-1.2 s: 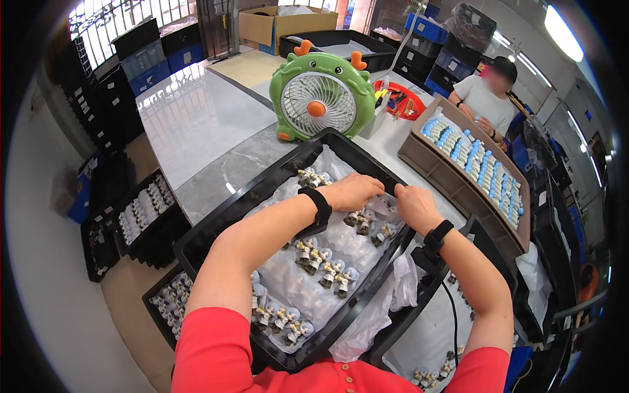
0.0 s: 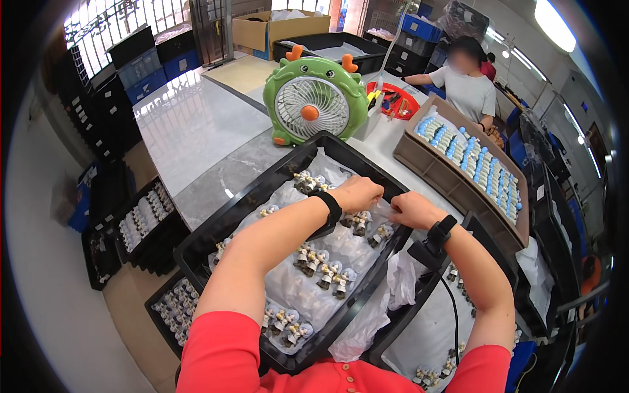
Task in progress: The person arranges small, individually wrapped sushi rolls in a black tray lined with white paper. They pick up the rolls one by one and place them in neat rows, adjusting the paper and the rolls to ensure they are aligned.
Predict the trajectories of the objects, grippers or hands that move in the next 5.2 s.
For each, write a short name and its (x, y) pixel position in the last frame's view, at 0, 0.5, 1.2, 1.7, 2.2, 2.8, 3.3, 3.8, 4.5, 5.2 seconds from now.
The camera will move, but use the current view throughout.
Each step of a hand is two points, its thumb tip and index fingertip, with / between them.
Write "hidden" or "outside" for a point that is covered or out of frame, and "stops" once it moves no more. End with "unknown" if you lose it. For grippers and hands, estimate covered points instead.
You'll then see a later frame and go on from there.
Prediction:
white tray liner paper: (319, 263) (314, 254) (309, 243) (309, 244) (310, 241) (310, 241) (305, 250) stops
left hand: (375, 200)/(375, 198) (346, 187)/(353, 181) (323, 173)/(329, 170) (331, 180)/(334, 178) (333, 172)/(334, 170) (336, 164)/(335, 163) (347, 205)/(350, 183) (320, 202)/(329, 182) (338, 231)/(341, 219) (338, 242)/(335, 224)
right hand: (399, 213)/(397, 213) (399, 215)/(398, 213) (389, 220)/(392, 214) (371, 218)/(371, 203) (376, 205)/(375, 201) (384, 202)/(384, 198) (399, 206)/(401, 203) (354, 214)/(351, 200) (359, 226)/(352, 206) (359, 222)/(349, 206)

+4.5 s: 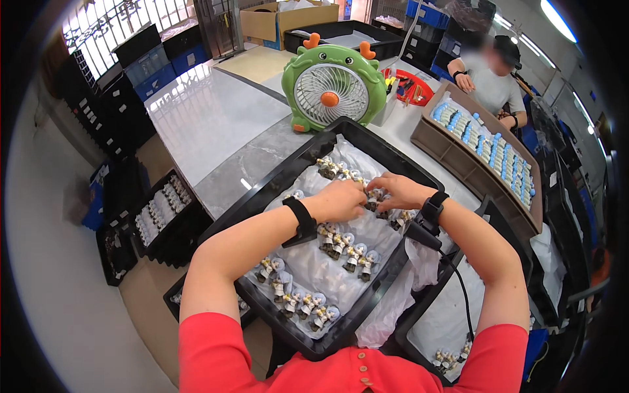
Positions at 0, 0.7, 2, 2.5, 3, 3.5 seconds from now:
left hand: (359, 215)/(362, 203) (360, 226)/(356, 209) (326, 178)/(325, 171) (326, 177)/(320, 165) (320, 177)/(317, 172) (387, 211)/(391, 195)
right hand: (380, 210)/(373, 190) (380, 206)/(370, 190) (388, 217)/(383, 201) (388, 216)/(384, 201) (397, 209)/(389, 196) (434, 240)/(431, 234)

